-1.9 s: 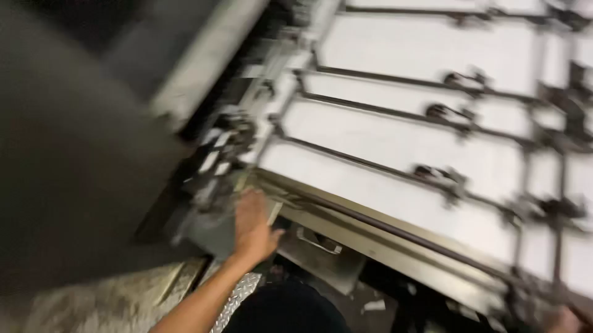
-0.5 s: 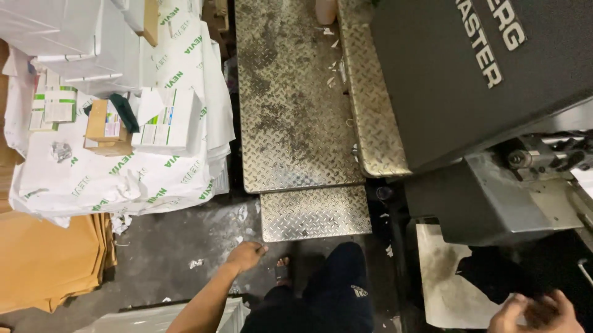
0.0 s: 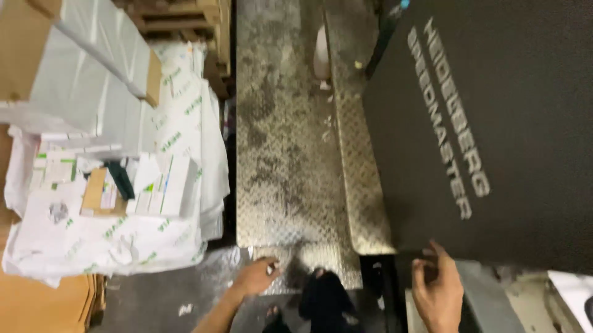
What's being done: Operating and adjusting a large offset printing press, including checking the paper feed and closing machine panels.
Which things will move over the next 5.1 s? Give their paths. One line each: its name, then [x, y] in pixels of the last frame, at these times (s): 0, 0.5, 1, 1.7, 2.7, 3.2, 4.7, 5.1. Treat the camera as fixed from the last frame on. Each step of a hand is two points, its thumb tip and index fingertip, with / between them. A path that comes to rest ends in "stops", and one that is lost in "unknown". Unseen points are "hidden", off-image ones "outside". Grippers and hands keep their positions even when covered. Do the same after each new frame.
dark grey Heidelberg Speedmaster press door: [491, 130] [491, 130] [491, 130] outside [378, 161] [245, 326] [268, 307] [347, 195]
bent wire door latch: hidden outside outside outside [353, 22] [358, 46] [348, 27] [331, 17]
left hand: [281, 269]/[277, 263] [197, 168]/[197, 169] outside [310, 7]/[316, 4] [341, 36]/[338, 44] [344, 48]/[340, 56] [332, 34]/[329, 42] [320, 24]/[320, 34]
right hand: [424, 253]/[441, 236] [323, 14]/outside outside outside [274, 143]/[277, 149] [175, 308]/[194, 318] [193, 287]/[217, 294] [241, 162]/[252, 172]

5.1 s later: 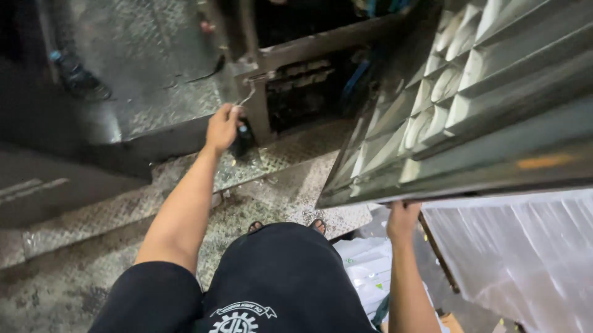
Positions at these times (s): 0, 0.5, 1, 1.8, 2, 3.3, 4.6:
dark grey Heidelberg Speedmaster press door: [463, 116] [364, 45] [353, 36] [358, 39] [369, 36] [360, 11] [460, 39]
left hand: [236, 109]/[240, 113] [232, 101]/[233, 102] [246, 101]/[245, 99] [258, 100]/[259, 94] [266, 98]/[268, 94] [265, 105]/[271, 98] [304, 119]/[310, 104]
right hand: [399, 193]/[400, 186] [296, 128]/[290, 132] [258, 97]/[260, 102] [255, 96]/[258, 94] [263, 92]/[267, 88] [272, 93]/[277, 90] [351, 232]/[353, 232]

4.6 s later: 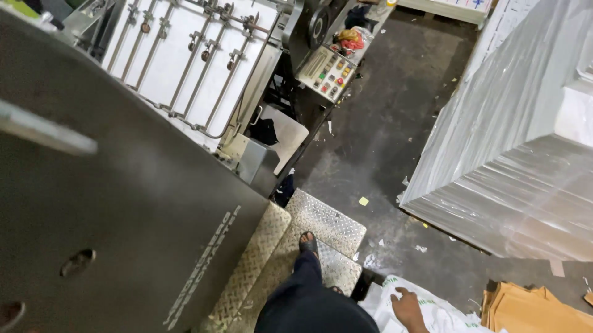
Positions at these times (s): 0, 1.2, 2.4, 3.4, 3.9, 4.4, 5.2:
left hand: [239, 316]/[232, 299] [297, 141]/[290, 139] [281, 111]/[278, 118] [275, 115]/[272, 123] stops
right hand: [393, 293]/[398, 286] [410, 168]/[413, 159] [271, 6]/[278, 10] [268, 16]/[274, 19] [267, 23]/[273, 24] [274, 22]/[282, 25] unknown

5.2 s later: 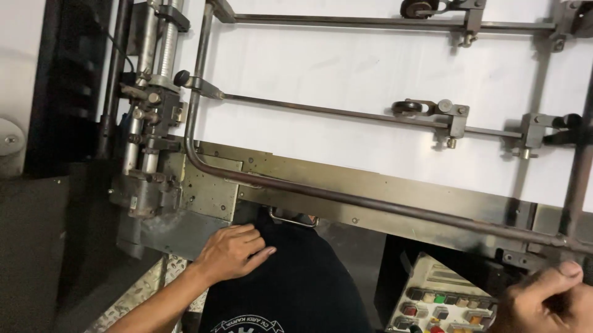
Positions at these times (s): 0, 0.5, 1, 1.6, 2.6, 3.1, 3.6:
left hand: [270, 250]/[253, 250] [276, 253]/[258, 254] [275, 254]/[258, 255] [274, 251]/[260, 250] [290, 213]/[308, 195] [290, 209]/[292, 191] [298, 215]/[313, 191]

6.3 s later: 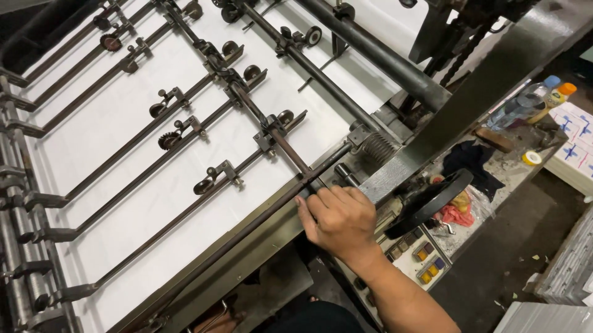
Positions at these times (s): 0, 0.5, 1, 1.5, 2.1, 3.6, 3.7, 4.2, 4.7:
left hand: outside/[196, 325] [233, 322]/[227, 301] [246, 324]/[243, 295] [249, 318]/[249, 289] [246, 319]/[243, 295] outside outside/[232, 331] [245, 323]/[234, 300] [246, 331]/[231, 302]
right hand: [299, 197]/[318, 215] [288, 198]/[306, 215] [294, 209]/[313, 222] [312, 195]/[330, 206] [293, 199]/[313, 214] [298, 197]/[316, 214] [297, 198]/[315, 215] [298, 201]/[314, 218] [292, 204]/[311, 222]

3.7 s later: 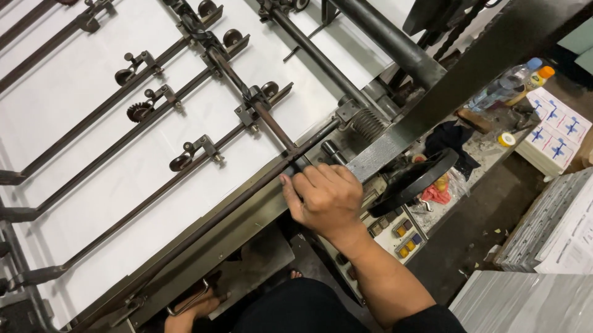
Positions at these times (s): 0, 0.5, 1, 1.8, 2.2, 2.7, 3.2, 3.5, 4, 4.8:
left hand: [230, 321]/[216, 306] [229, 298]/[217, 277] [231, 306]/[214, 279] [242, 306]/[230, 277] [238, 302]/[237, 275] [232, 299]/[230, 276] [237, 310]/[225, 299] [240, 305]/[230, 280] [240, 304]/[230, 278] [235, 312]/[221, 270]
right hand: [285, 175]/[303, 192] [285, 178]/[302, 196] [279, 181]/[298, 200] [278, 183]/[295, 197] [290, 182]/[310, 200] [292, 185]/[306, 195] [274, 189]/[291, 206] [264, 192]/[281, 209] [262, 190]/[279, 207] [292, 195]/[306, 211]

